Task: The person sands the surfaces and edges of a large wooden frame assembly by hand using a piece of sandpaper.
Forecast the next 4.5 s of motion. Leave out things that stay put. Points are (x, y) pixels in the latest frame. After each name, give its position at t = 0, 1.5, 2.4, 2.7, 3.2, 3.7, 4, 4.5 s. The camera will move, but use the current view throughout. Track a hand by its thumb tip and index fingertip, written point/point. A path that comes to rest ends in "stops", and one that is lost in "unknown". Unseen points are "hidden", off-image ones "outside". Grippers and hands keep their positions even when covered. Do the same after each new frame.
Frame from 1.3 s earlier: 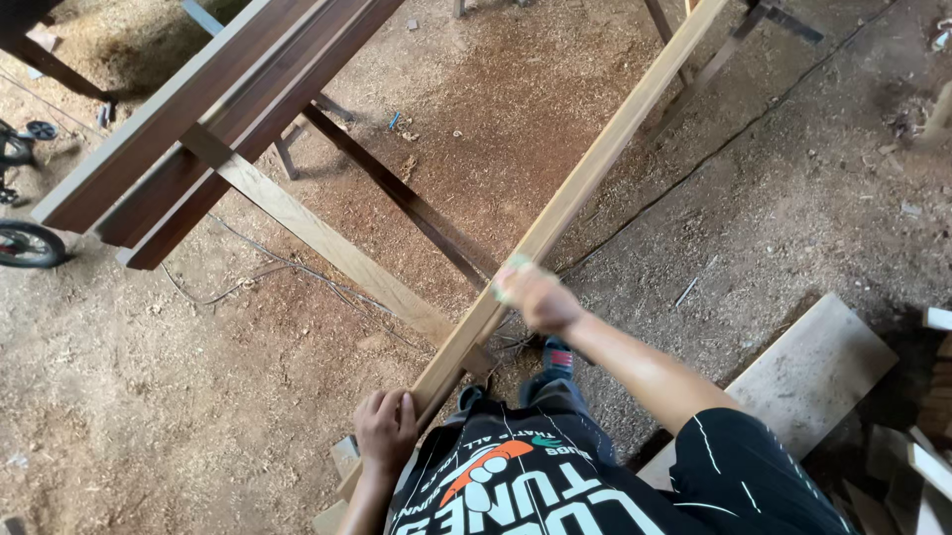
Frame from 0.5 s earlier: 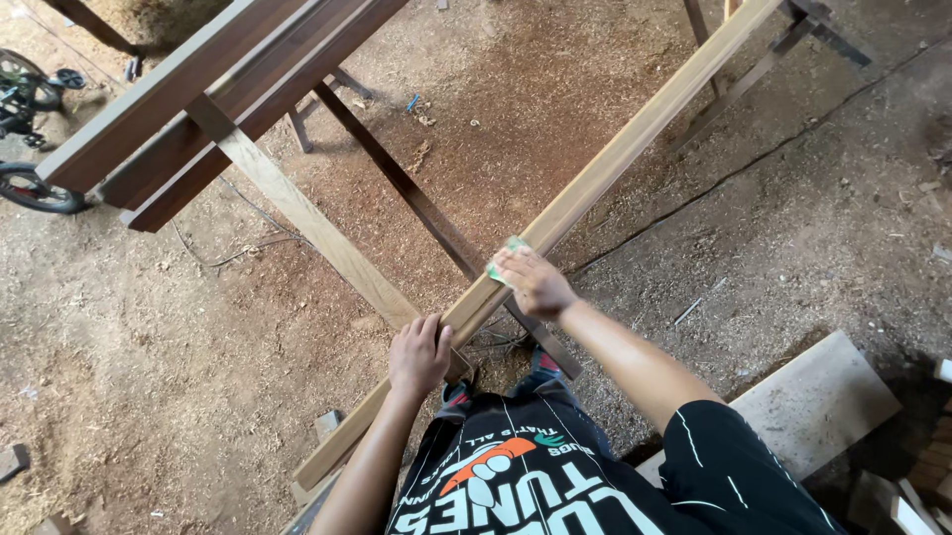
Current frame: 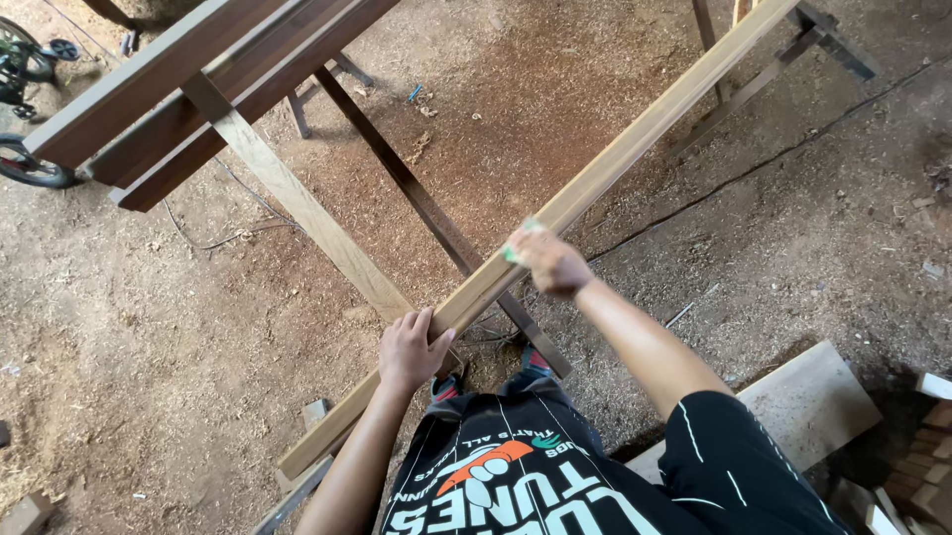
green and white sandpaper piece: (521, 241) hidden hidden hidden hidden hidden (543, 217) (561, 195)
left hand: (448, 332)/(428, 311) (445, 342)/(417, 324) (443, 342)/(419, 325) (443, 337)/(418, 325) (447, 340)/(420, 329) (464, 288)/(445, 298) (459, 284)/(444, 305) (457, 283)/(443, 302)
right hand: (524, 248)/(512, 260) (445, 302)/(455, 299) (450, 302)/(453, 301) (489, 257)/(497, 261) (511, 234)/(519, 241) (545, 210)/(545, 220) (549, 219)/(530, 234) (568, 199)/(554, 210)

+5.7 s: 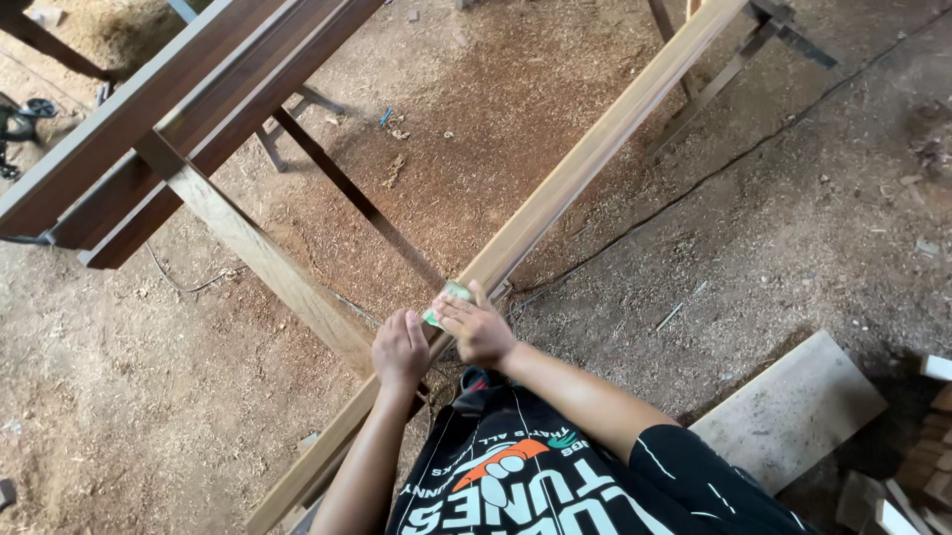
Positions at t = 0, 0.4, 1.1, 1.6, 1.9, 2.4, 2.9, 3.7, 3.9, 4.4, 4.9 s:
green and white sandpaper piece: (446, 303) (491, 256) (498, 247) (548, 200) (578, 161) (545, 203) (544, 211) (524, 216) (520, 217) (511, 219) (518, 211)
left hand: (412, 313)/(412, 319) (436, 326)/(418, 323) (431, 321)/(411, 316) (459, 272)/(444, 281) (459, 269)/(453, 290) (463, 269)/(456, 294) (470, 269)/(460, 297) (470, 249)/(453, 234) (469, 249)/(461, 244) (477, 249)/(472, 257) (472, 251)/(470, 258)
right hand: (457, 324)/(436, 314) (491, 265)/(475, 265) (516, 256)/(489, 254) (551, 213)/(527, 215) (574, 169)/(560, 182) (556, 214)/(535, 218) (555, 214)/(540, 227) (504, 244)/(504, 247) (524, 212)/(525, 215) (517, 218)/(524, 224) (524, 208)/(525, 220)

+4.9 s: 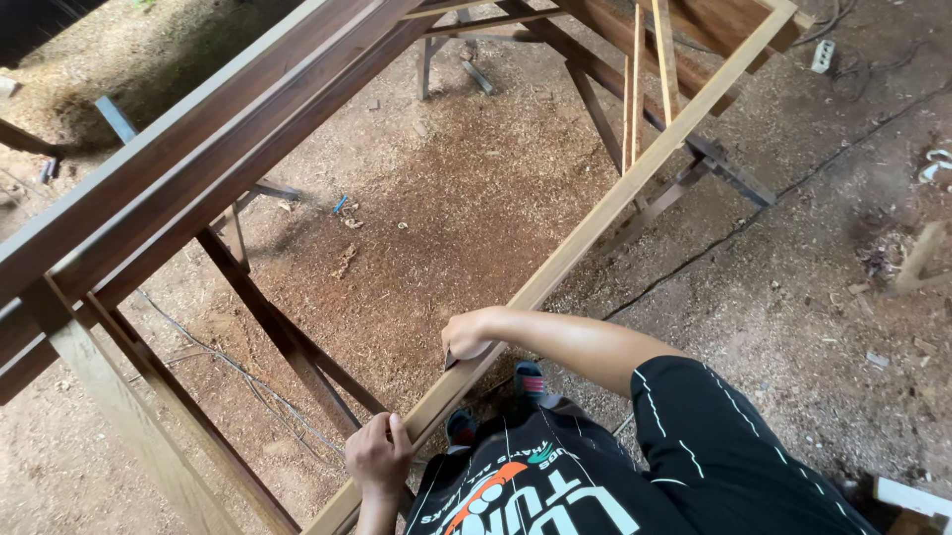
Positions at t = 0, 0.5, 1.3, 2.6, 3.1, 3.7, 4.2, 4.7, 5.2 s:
green and white sandpaper piece: (449, 358) (465, 344) hidden hidden hidden hidden hidden hidden hidden
left hand: (392, 417)/(392, 419) (394, 416)/(393, 423) (397, 414)/(396, 421) (408, 419)/(404, 427) (414, 421)/(408, 432) (416, 422)/(409, 431) (405, 424)/(399, 430) (440, 409)/(417, 395) (448, 403)/(420, 393)
right hand: (455, 357)/(457, 365) (475, 337)/(463, 352) (442, 379)/(463, 379) (490, 323)/(513, 328) (491, 328)/(507, 335) (515, 312)/(540, 318) (457, 364)/(483, 367) (449, 374)/(466, 372) (441, 382)/(462, 374)

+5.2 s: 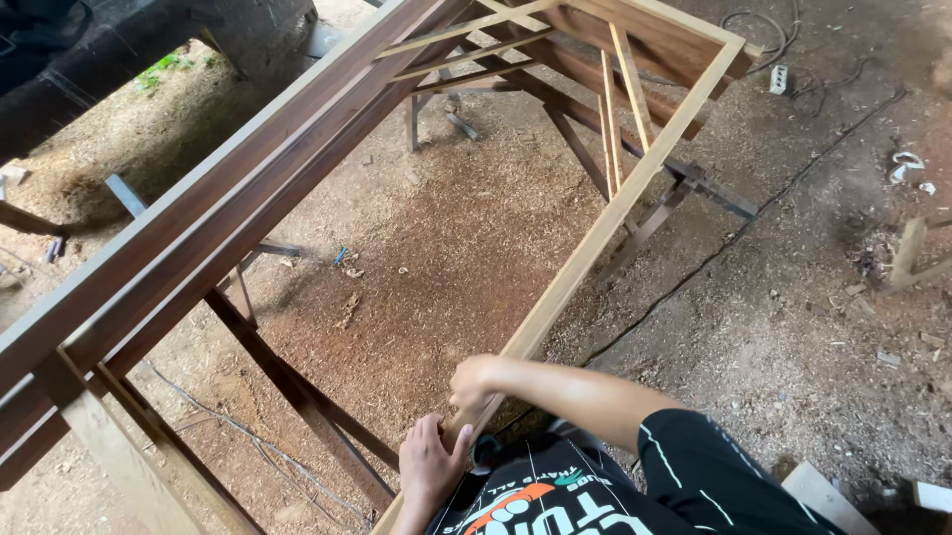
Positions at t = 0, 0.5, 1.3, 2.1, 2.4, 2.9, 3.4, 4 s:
green and white sandpaper piece: hidden hidden hidden (543, 302) (580, 258) (554, 299) (546, 314) (547, 320)
left hand: (466, 429)/(438, 422) (476, 437)/(445, 429) (509, 377)/(484, 364) (499, 369)/(483, 366) (490, 367)/(484, 357) (486, 365)/(484, 354) (485, 368)/(482, 359) (488, 373)/(483, 362)
right hand: (458, 409)/(477, 401) (501, 366)/(511, 363) (523, 310)/(532, 315) (536, 325)/(528, 310) (570, 271)/(561, 257) (553, 304)/(542, 305) (546, 318)/(526, 318) (546, 323)/(536, 319)

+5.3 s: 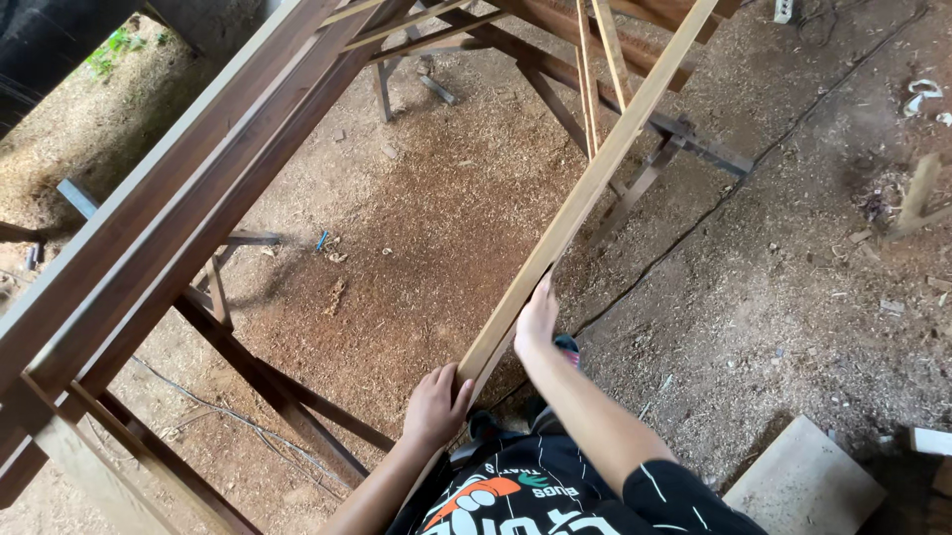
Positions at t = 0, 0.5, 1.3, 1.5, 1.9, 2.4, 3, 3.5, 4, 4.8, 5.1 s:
green and white sandpaper piece: (549, 273) (560, 253) (588, 209) (586, 211) (575, 232) (583, 221) (588, 215) (578, 222) (588, 190) (608, 164) (594, 183)
left hand: (469, 382)/(456, 366) (470, 379)/(455, 362) (469, 378)/(454, 361) (470, 376)/(455, 360) (469, 378)/(455, 361) (470, 382)/(456, 365) (467, 390)/(452, 371) (487, 363)/(467, 332) (542, 325)/(527, 286) (531, 312)/(519, 288) (531, 313)/(521, 288)
right hand: (548, 279)/(532, 274) (559, 263)/(538, 262) (588, 214)/(581, 214) (585, 215)/(581, 209) (574, 234)/(569, 235) (583, 223)/(572, 223) (593, 211)/(570, 231) (573, 232)/(555, 235) (594, 205)/(574, 211) (617, 180)/(597, 175) (599, 200)/(593, 205)

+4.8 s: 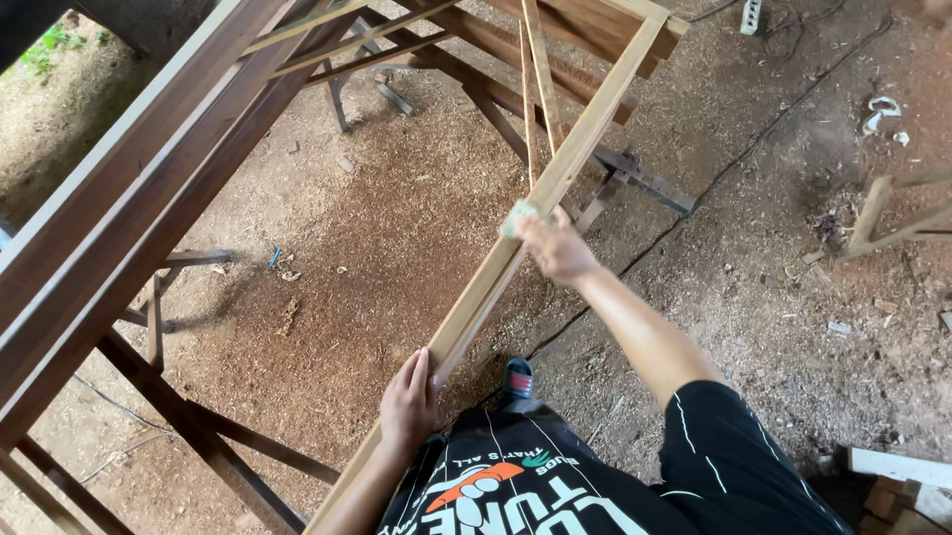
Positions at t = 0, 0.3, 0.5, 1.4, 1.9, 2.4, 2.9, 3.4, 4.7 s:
green and white sandpaper piece: (519, 220) (504, 240) (498, 246) (443, 311) (461, 285) hidden hidden hidden hidden
left hand: (432, 377)/(422, 351) (431, 379)/(422, 352) (432, 380)/(423, 353) (425, 385)/(416, 355) (438, 376)/(422, 349) (467, 348)/(432, 347) stops
right hand: (527, 238)/(508, 230) (508, 258)/(504, 261) (505, 265)/(497, 256) (450, 327)/(436, 324) (466, 294)/(465, 297) (444, 314)/(464, 321) (439, 332)/(464, 331) (438, 329)/(459, 326) (471, 280)/(493, 280)

